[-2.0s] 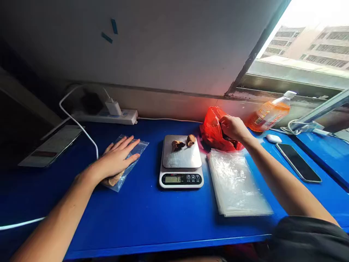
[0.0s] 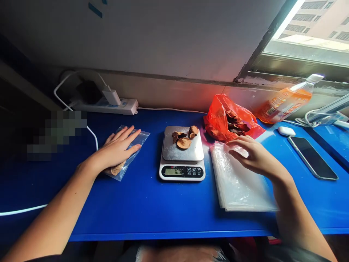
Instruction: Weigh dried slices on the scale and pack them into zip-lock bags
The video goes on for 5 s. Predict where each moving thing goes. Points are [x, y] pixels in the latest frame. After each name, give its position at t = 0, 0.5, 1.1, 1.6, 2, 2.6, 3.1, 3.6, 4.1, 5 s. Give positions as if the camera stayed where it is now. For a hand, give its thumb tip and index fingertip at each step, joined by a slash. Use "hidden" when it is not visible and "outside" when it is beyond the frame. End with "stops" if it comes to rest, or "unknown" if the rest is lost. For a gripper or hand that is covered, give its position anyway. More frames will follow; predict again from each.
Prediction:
clear zip-lock bag: [243, 180] [241, 182] [242, 180] [145, 200] [138, 175] [147, 166] [146, 177] [133, 182] [116, 172] [119, 165]
bunch of dried slices: [185, 135] [185, 135] [185, 135] [185, 135] [185, 135] [185, 135] [185, 135] [185, 135] [182, 134] [145, 153]
left hand: [139, 144]/[139, 130] [139, 144]/[139, 130] [134, 141]/[134, 126] [174, 229]/[155, 233] [159, 175]/[145, 190] [150, 180]/[139, 197] [153, 216]/[157, 183] [154, 204]/[140, 170] [147, 199]/[120, 153] [151, 178]/[127, 140]
right hand: [230, 152]/[226, 149] [228, 151]/[225, 145] [250, 149]/[246, 148] [185, 204]/[181, 203] [160, 181]/[154, 170] [169, 175]/[163, 175] [155, 194]/[155, 162] [180, 155]/[181, 126] [172, 140]/[178, 133] [139, 164]/[139, 154]

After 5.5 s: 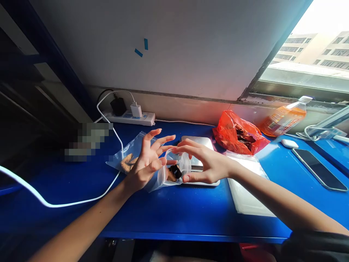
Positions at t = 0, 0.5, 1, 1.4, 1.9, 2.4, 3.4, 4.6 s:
clear zip-lock bag: [170, 172] [158, 161] [184, 147] [208, 158] [225, 178] [203, 162] hidden [131, 152]
bunch of dried slices: [174, 172] [164, 156] [178, 162] [198, 170] [204, 177] [196, 168] hidden hidden
curled dried slice: hidden hidden hidden hidden hidden hidden [240, 131] [198, 142]
left hand: [164, 159]/[161, 132] [158, 143]/[155, 132] [160, 133]/[157, 128] [170, 143]/[164, 139] [190, 150]/[192, 152] [188, 151]/[190, 158] unknown
right hand: [183, 185]/[170, 154] [171, 138]/[171, 137] [196, 130]/[194, 122] [207, 128]/[210, 119] [206, 151]/[194, 141] [202, 152]/[196, 141] [245, 135]/[243, 135] [215, 136]/[212, 134]

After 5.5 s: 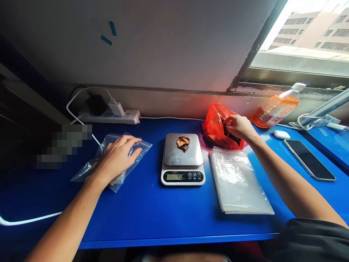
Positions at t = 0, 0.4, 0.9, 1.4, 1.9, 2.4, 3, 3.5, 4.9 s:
dark dried slice: hidden [225, 133] [185, 153] stops
right hand: [230, 126]/[225, 125] [226, 129]/[224, 126] [194, 144]/[191, 142] [243, 131]/[238, 129] [237, 138]/[233, 138] [242, 135]/[238, 133] [238, 134]/[234, 137] unknown

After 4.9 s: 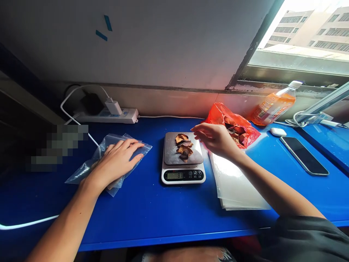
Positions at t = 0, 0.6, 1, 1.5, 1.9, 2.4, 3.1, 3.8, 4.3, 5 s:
clear zip-lock bag: [237, 182] [237, 182] [237, 182] [237, 182] [238, 179] [236, 179] [179, 211] [183, 211] [182, 226] [178, 196]
left hand: [142, 153]/[144, 146] [143, 153]/[144, 145] [143, 153]/[144, 145] [142, 151]/[144, 144] [142, 152]/[143, 145] [143, 149]/[144, 143] [193, 183]/[195, 183] [191, 189]/[191, 196] [195, 204]/[196, 211] [186, 199]/[191, 172]
right hand: [197, 134]/[192, 134] [223, 156]/[219, 150] [225, 155]/[221, 150] [228, 150]/[226, 148] [232, 153]/[232, 150] [239, 152]/[234, 151] [197, 183]/[196, 163] [204, 183]/[196, 178] [199, 208]/[184, 183] [186, 180]/[182, 162]

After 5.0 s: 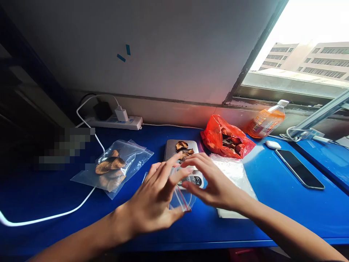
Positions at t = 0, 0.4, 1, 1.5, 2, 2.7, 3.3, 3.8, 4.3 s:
clear zip-lock bag: [177, 195] [171, 175] [162, 162] [162, 162] [165, 160] [158, 161] [195, 191] [196, 196] [192, 201]
curled dried slice: [182, 146] [182, 146] [182, 146] [184, 150] [179, 133] [185, 165] [192, 199] [185, 200] [187, 199]
left hand: [184, 201]/[190, 172] [180, 200]/[173, 153] [173, 182]/[161, 140] [173, 181]/[162, 142] [179, 179]/[161, 139] [181, 172]/[150, 133] [173, 155]/[173, 147] [175, 157]/[175, 153] [174, 160]/[174, 166]
right hand: [185, 181]/[182, 163] [168, 178]/[168, 147] [180, 167]/[178, 138] [177, 153]/[177, 149] [169, 129]/[173, 133] [167, 160]/[168, 159] [208, 157]/[207, 155] [212, 154]/[210, 149] [206, 157]/[205, 150]

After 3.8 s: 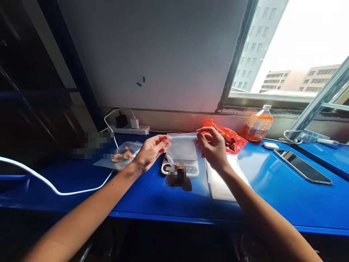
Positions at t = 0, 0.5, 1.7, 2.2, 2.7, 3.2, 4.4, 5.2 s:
clear zip-lock bag: [184, 163] [181, 165] [175, 174] [146, 142] [132, 151] [123, 156] stops
curled dried slice: [179, 177] [179, 176] [174, 185] [144, 162] hidden hidden hidden hidden
dark curled dried slice: hidden hidden hidden hidden hidden [198, 140] [185, 149] [185, 149]
dark dried slice: hidden hidden hidden hidden hidden hidden [234, 136] [226, 139]
left hand: [171, 140]/[171, 139] [170, 141]/[170, 147] [168, 150]/[167, 158] [114, 115]/[120, 118] [149, 133]/[146, 124] [153, 145]/[152, 138] [153, 147]/[152, 142] [154, 149]/[153, 144]
right hand: [197, 134]/[198, 134] [193, 138]/[195, 137] [184, 146]/[179, 139] unknown

